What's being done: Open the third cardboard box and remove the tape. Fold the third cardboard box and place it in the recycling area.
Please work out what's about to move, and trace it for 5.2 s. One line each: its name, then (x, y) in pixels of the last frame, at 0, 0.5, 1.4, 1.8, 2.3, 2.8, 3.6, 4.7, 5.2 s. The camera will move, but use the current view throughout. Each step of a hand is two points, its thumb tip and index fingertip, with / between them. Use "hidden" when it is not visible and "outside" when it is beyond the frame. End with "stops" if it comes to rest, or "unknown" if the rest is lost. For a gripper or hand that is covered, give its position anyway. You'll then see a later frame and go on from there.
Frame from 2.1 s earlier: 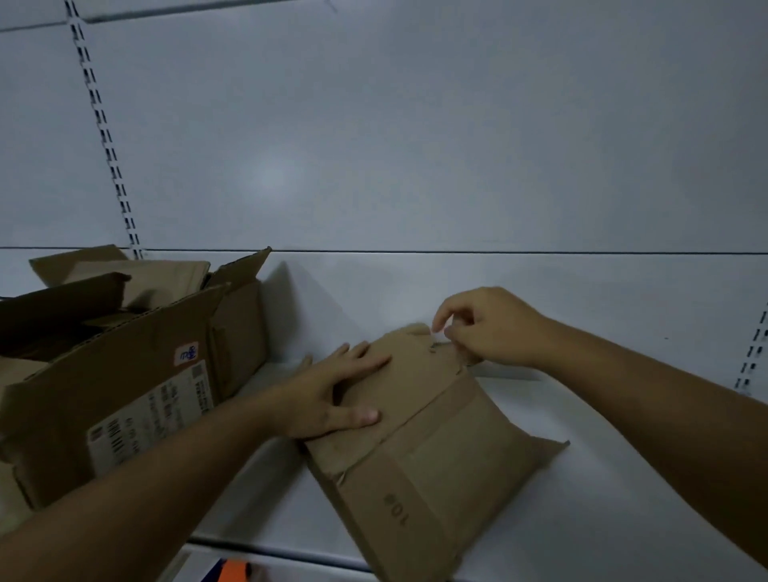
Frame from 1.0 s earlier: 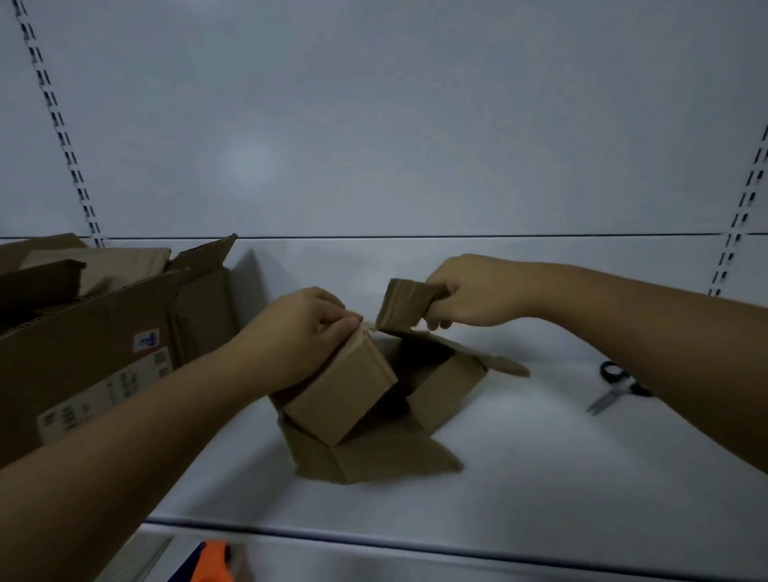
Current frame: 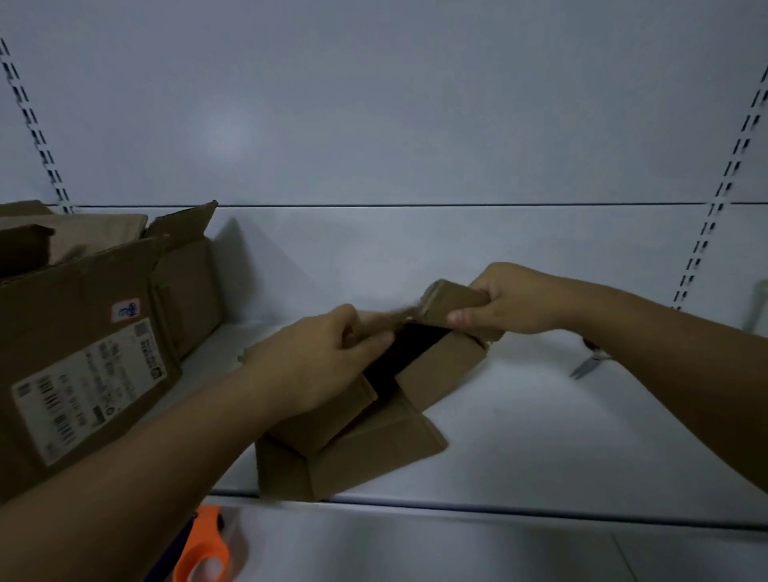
small plain cardboard box marked 10#: (366, 396) (355, 382) (357, 389) (350, 386) (586, 358) outside hidden outside outside
left hand: (392, 326)/(369, 338) (374, 354)/(353, 316) (318, 364)/(291, 342) (292, 352)/(271, 304) (466, 292)/(474, 306) outside outside outside outside
right hand: (442, 318)/(480, 332) (410, 331)/(435, 290) (416, 378)/(445, 334) (424, 336)/(442, 331) outside/(758, 322) unknown

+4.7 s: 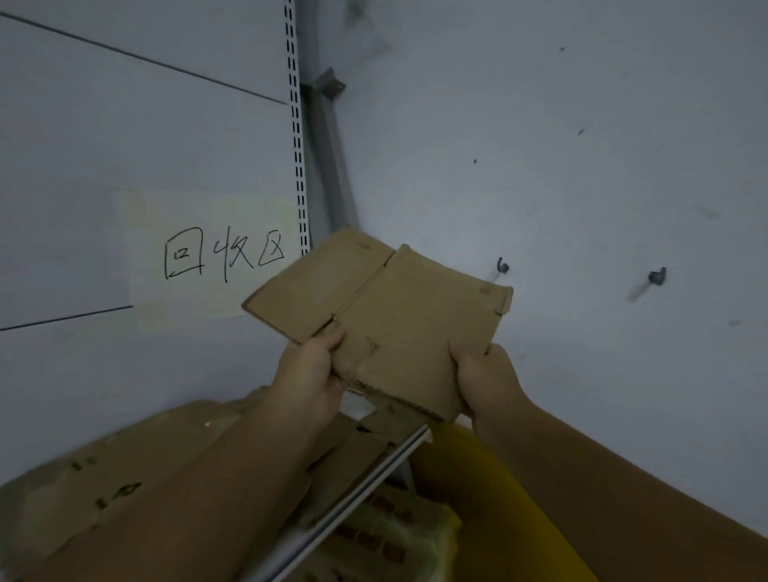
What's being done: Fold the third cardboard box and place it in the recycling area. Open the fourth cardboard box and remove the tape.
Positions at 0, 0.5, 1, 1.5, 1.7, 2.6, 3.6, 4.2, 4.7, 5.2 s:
small plain cardboard box marked 10#: (390, 322) (347, 347) (327, 395) (325, 401) (330, 410) hidden hidden hidden hidden hidden
left hand: (346, 327)/(346, 313) (294, 333)/(281, 331) (343, 415)/(324, 424) (340, 421)/(319, 430) (335, 406)/(319, 399) unknown
right hand: (453, 337)/(449, 340) (403, 341)/(397, 330) (367, 403)/(366, 389) (364, 415)/(359, 393) (363, 416)/(363, 404) unknown

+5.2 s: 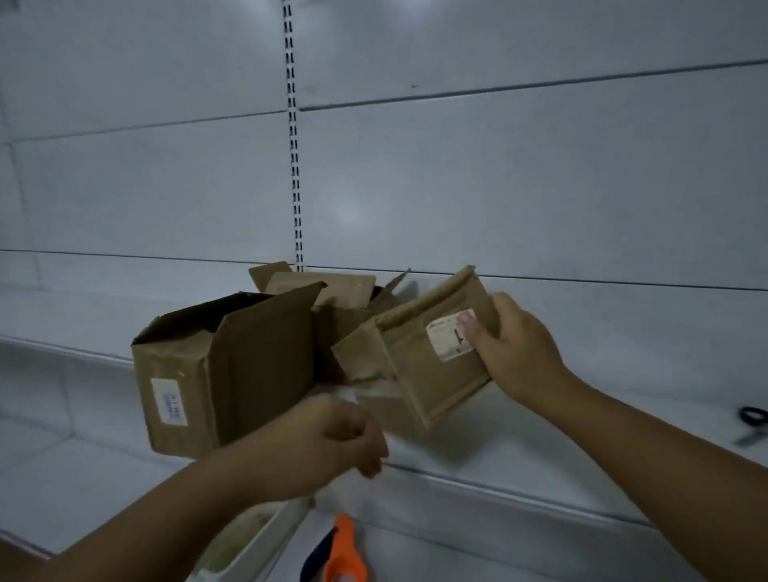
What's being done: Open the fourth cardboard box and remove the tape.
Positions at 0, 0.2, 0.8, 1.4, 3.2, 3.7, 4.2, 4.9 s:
cardboard box with shipping label and number 1 sticker: (422, 348) (470, 332) (541, 385) (549, 382) (549, 377) (538, 385) (559, 377) (552, 382)
strip of clear packing tape: hidden (449, 297) (533, 336) (533, 336) (560, 353) (575, 344) (571, 336) (577, 341)
left hand: (385, 441)/(389, 467) (433, 375)/(436, 341) (557, 379)/(544, 330) (571, 391)/(561, 340) (560, 406)/(542, 335) (534, 371)/(528, 332) (576, 392)/(559, 330) (576, 397)/(552, 338)
right hand: (458, 308)/(470, 318) (557, 306)/(530, 328) (618, 437)/(626, 458) (590, 376)/(577, 338) (586, 366)/(583, 373) (598, 349)/(598, 354) (585, 372)/(572, 333) (588, 370)/(591, 368)

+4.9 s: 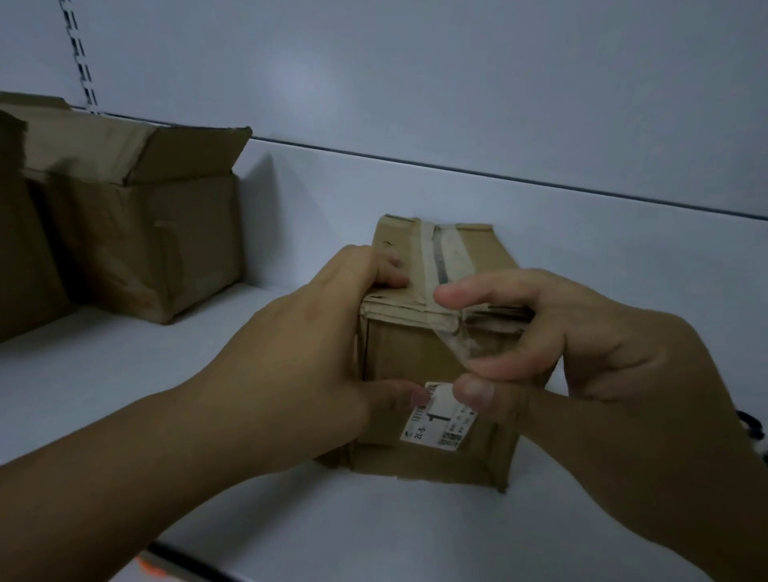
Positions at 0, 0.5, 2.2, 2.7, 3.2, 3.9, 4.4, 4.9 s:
cardboard box with shipping label and number 1 sticker: (432, 354) (438, 346) hidden hidden (399, 361) (409, 358) (385, 355) (359, 351)
strip of clear packing tape: (446, 294) (465, 262) (391, 248) (423, 259) (445, 253) (446, 243) (474, 262) (492, 285)
left hand: (438, 409)/(426, 277) (411, 402)/(425, 268) unknown
right hand: (451, 373)/(465, 366) (518, 291)/(508, 284) (399, 212)/(402, 222) (443, 206)/(443, 217) (478, 185)/(480, 189) (420, 214)/(425, 209) (456, 284)/(450, 257) (502, 288)/(501, 278)

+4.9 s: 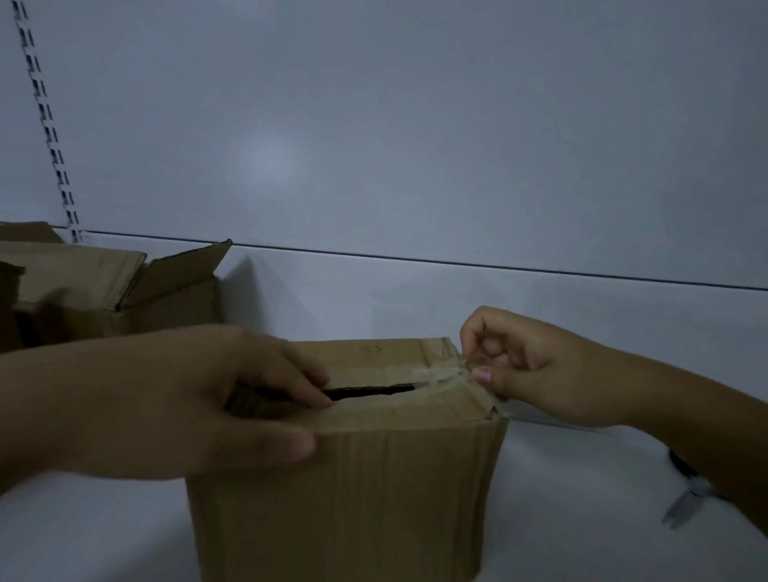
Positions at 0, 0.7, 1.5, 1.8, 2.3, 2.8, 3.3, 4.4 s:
cardboard box with shipping label and number 1 sticker: (354, 468) (344, 474) (343, 476) (340, 473) (344, 480) (348, 479) (383, 487) hidden
strip of clear packing tape: (458, 372) (510, 395) (482, 369) (527, 351) (494, 385) (548, 317) (616, 229) outside
left hand: (369, 443)/(380, 425) (407, 349)/(400, 364) (403, 351)/(389, 363) (408, 350)/(396, 362) (412, 355)/(401, 366) (414, 346)/(418, 319) (572, 325)/(554, 232) outside
right hand: (467, 372)/(464, 366) (508, 313)/(452, 314) (490, 353)/(492, 350) (551, 338)/(564, 356) (476, 325)/(502, 362) (549, 299)/(532, 312) (705, 248)/(611, 214) outside

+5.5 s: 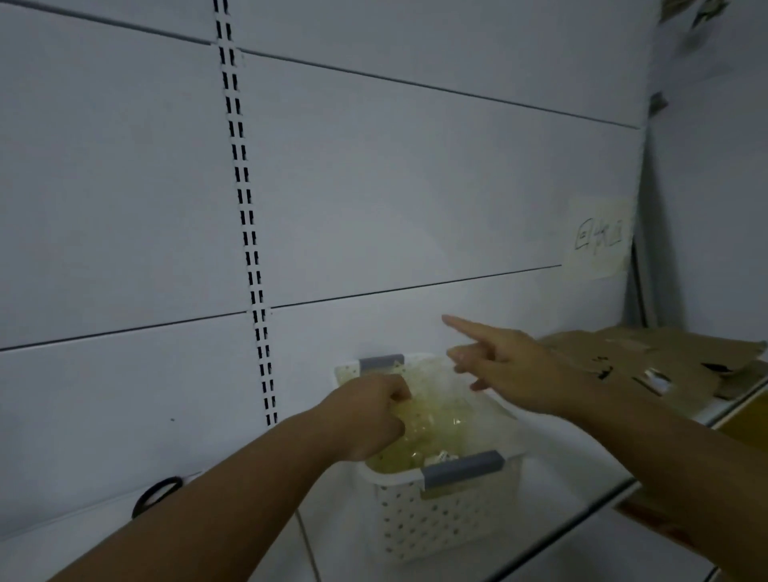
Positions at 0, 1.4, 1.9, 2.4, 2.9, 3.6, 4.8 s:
right hand: (450, 348)/(437, 315) outside outside unknown

